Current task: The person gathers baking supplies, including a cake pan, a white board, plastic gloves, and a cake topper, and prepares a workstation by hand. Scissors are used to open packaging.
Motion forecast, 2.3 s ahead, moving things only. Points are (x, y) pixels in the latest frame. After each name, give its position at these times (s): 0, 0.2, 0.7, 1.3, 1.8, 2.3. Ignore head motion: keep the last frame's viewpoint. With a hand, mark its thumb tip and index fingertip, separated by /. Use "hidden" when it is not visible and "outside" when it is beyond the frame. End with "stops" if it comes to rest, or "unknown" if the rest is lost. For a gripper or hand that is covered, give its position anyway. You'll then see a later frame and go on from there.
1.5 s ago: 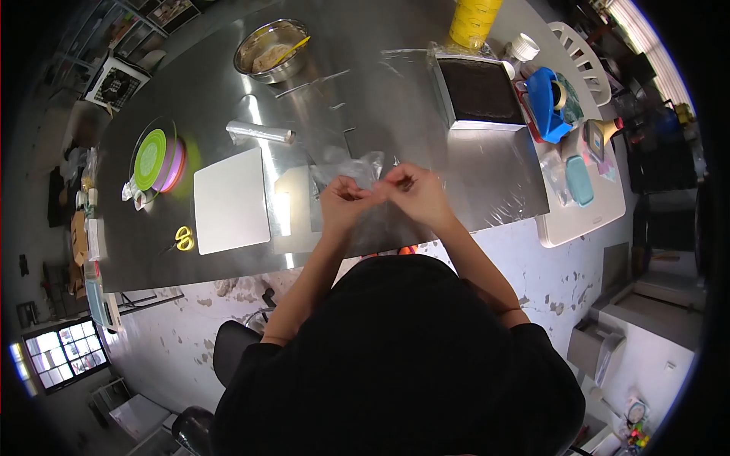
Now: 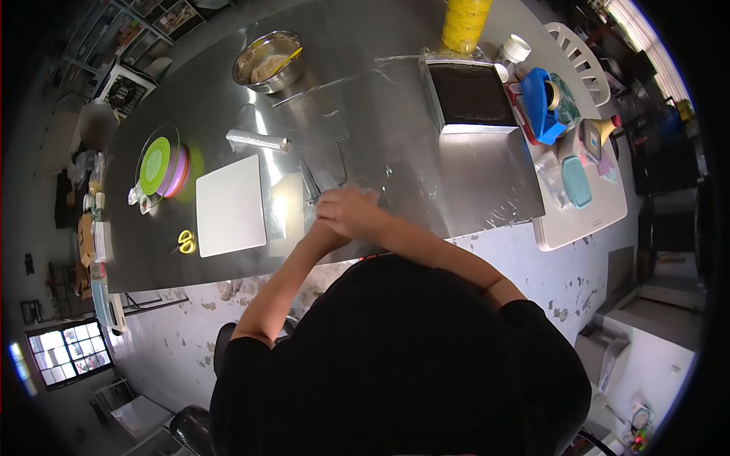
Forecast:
clear plastic glove: (351, 196) (307, 182) (311, 173) (287, 191) (248, 193) (193, 240)
left hand: (362, 222)/(368, 196) (316, 171)/(309, 151) (290, 169)/(297, 156) (244, 180)/(284, 149) (213, 198)/(218, 157) (165, 268)/(154, 222)
right hand: (324, 216)/(321, 216) (332, 210)/(331, 200) (327, 193)/(327, 186) (301, 222)/(300, 219) (265, 234)/(270, 208) (312, 230)/(322, 222)

